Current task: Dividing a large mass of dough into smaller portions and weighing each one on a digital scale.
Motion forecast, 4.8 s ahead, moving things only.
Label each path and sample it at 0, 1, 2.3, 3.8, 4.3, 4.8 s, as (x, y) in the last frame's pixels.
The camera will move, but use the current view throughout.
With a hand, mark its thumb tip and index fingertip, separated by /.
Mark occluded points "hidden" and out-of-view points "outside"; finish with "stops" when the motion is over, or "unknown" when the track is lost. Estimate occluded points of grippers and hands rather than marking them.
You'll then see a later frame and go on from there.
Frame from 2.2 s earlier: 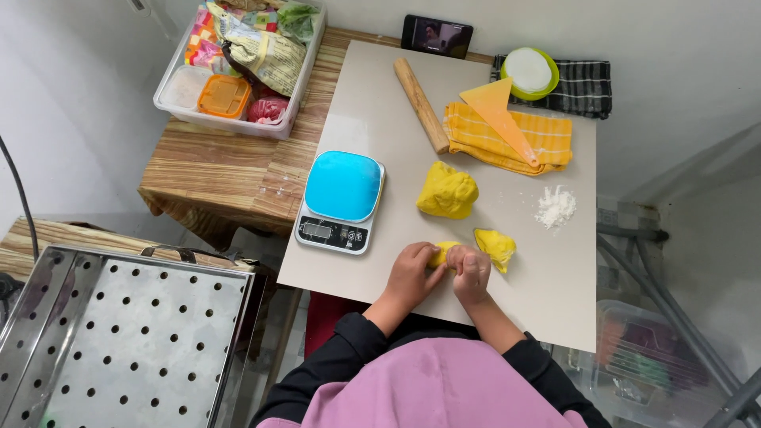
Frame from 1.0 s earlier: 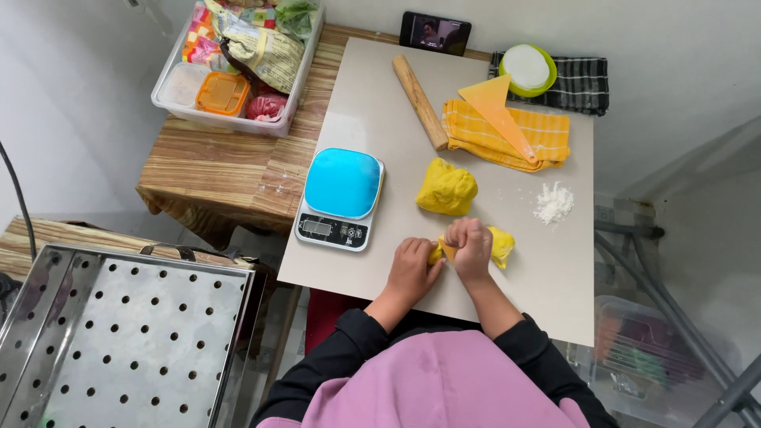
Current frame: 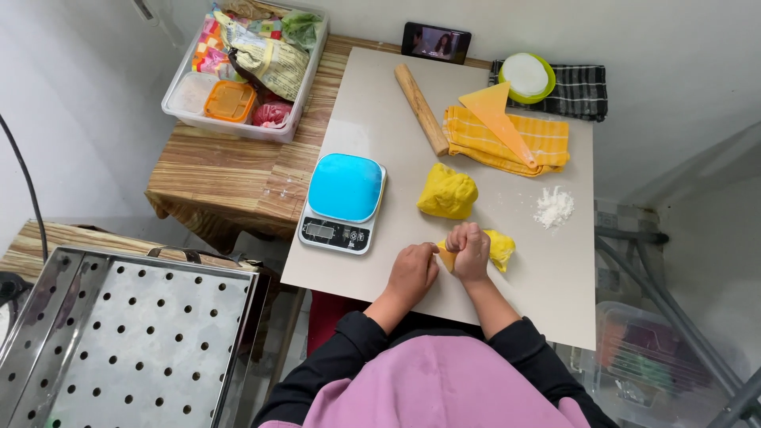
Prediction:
small orange dough scraper: (448, 258) (463, 269) (462, 270) hidden hidden hidden
left hand: (432, 258)/(434, 252) (418, 245)/(429, 245) (426, 245)/(426, 267) (421, 251)/(420, 233) (435, 249)/(429, 250) (422, 250)/(428, 233)
right hand: (475, 222)/(464, 247) (485, 241)/(477, 267) (479, 244)/(472, 269) (452, 255)/(456, 275) (469, 259)/(473, 279) (532, 237)/(519, 263)

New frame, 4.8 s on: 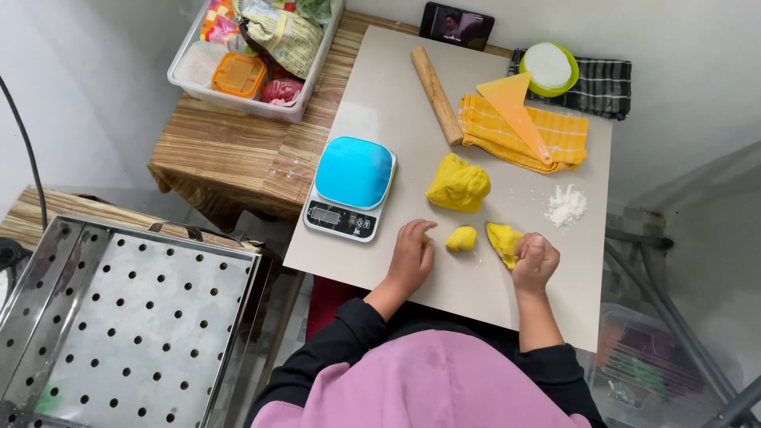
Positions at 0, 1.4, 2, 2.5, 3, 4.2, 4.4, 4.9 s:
small yellow dough ball: (424, 239) (428, 244) (428, 244) (428, 244) (430, 242) (431, 242) (429, 240) (360, 173)
left hand: (427, 241)/(435, 224) (377, 251)/(349, 226) (379, 252)/(354, 223) (435, 266)/(420, 265) (428, 251)/(433, 234) (431, 254)/(429, 235) (429, 249)/(428, 234) (363, 186)/(356, 166)
right hand: (541, 235)/(525, 261) (518, 244)/(510, 267) (522, 239)/(512, 262) (533, 235)/(520, 262) (555, 248)/(536, 275) (539, 249)/(524, 274) (536, 251)/(521, 276) (531, 253)/(516, 278)

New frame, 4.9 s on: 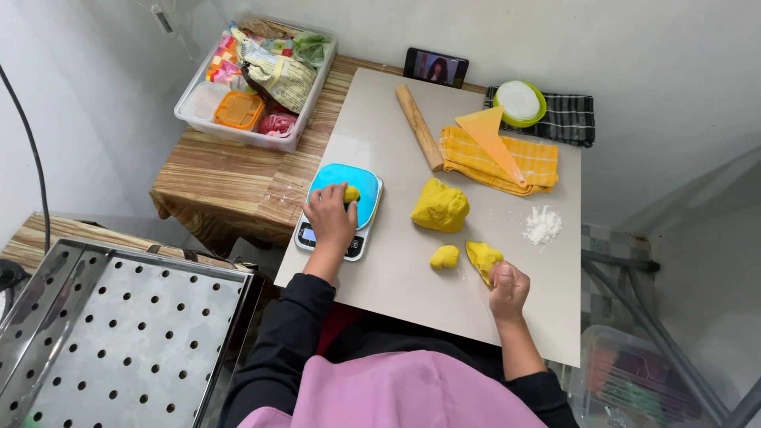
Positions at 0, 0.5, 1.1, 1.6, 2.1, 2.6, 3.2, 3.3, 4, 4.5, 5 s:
small orange dough scraper: hidden hidden hidden (458, 265) (448, 261) (438, 258) (446, 260) (445, 258) hidden hidden hidden
tiny yellow dough scrap: hidden hidden hidden hidden hidden hidden (429, 245) (429, 245) (379, 212) (348, 183) hidden
left hand: (352, 205)/(346, 186) (444, 277)/(438, 244) (435, 260)/(432, 254) (436, 261)/(435, 260) (439, 268)/(435, 262) (436, 266)/(432, 264) (386, 224)/(380, 213) (412, 245)/(408, 225) (379, 216)/(383, 208) (350, 189)/(348, 186) (373, 220)/(377, 205)
right hand: (508, 263)/(497, 288) (498, 261)/(491, 286) (486, 259)/(486, 284) (516, 255)/(484, 272) (493, 248)/(468, 266) (462, 244)/(449, 266) (469, 234)/(455, 256) (471, 232)/(455, 254) (461, 237)/(450, 259) stops

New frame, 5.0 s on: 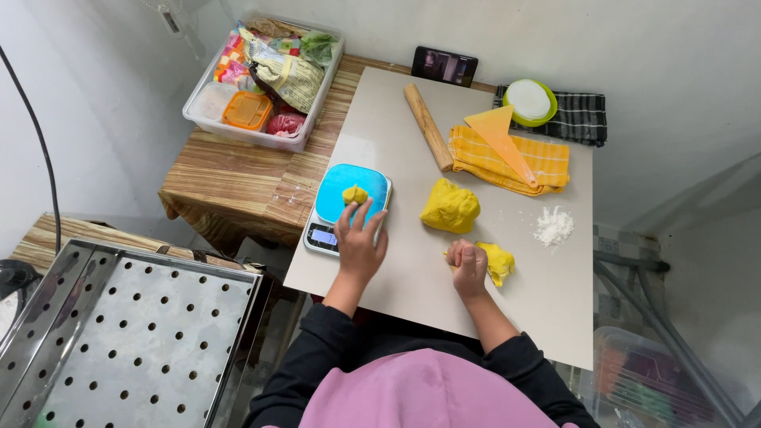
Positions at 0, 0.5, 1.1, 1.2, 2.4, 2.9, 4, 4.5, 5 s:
left hand: (381, 228)/(386, 213) (416, 261)/(421, 254) (417, 264)/(421, 262) stops

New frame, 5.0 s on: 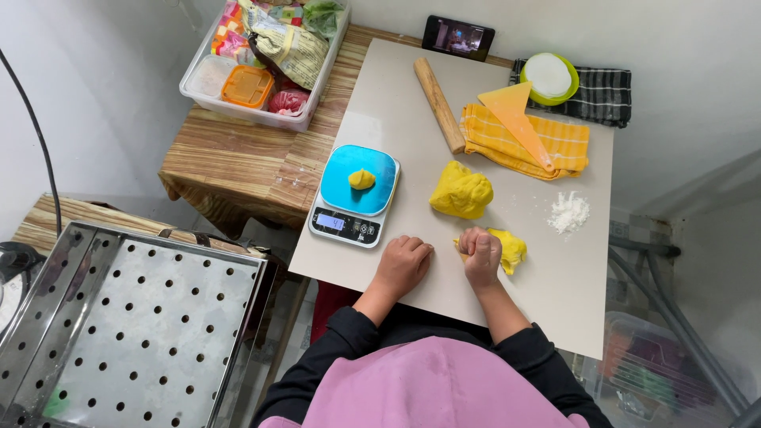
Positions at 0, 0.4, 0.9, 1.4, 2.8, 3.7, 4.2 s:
small yellow dough ball: (361, 180) (361, 180) (361, 180) (361, 180) (373, 180) (436, 258) (435, 237)
left hand: (427, 252)/(428, 250) (426, 251)/(428, 250) (427, 252)/(429, 250) (428, 252)/(430, 251) (373, 172)/(368, 170) (452, 249)/(441, 270) (445, 242)/(439, 221)
right hand: (488, 231)/(474, 253) (487, 231)/(473, 253) (488, 230)/(474, 253) (488, 232)/(475, 253) (511, 261)/(499, 284) (506, 260)/(495, 284) (493, 264)/(486, 286)

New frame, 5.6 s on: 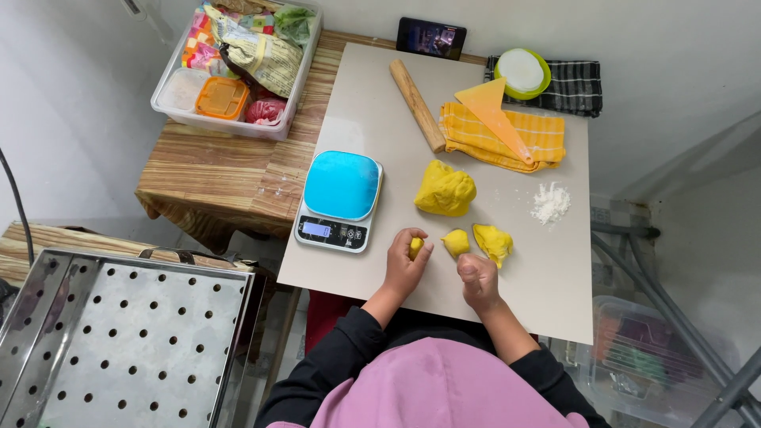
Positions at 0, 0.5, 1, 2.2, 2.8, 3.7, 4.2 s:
small yellow dough ball: (416, 246) (413, 245) (415, 249) (423, 256) (436, 255) (383, 144) (383, 144)
left hand: (429, 240)/(424, 236) (424, 238)/(420, 232) (423, 240)/(427, 232) (441, 249)/(432, 259) (443, 268)/(438, 240) (456, 247)/(447, 229) (455, 254)/(453, 244)
right hand: (467, 261)/(466, 280) (465, 260)/(465, 279) (463, 259)/(465, 278) (476, 255)/(472, 277) (487, 254)/(479, 279) (484, 254)/(477, 278) (531, 256)/(507, 279)

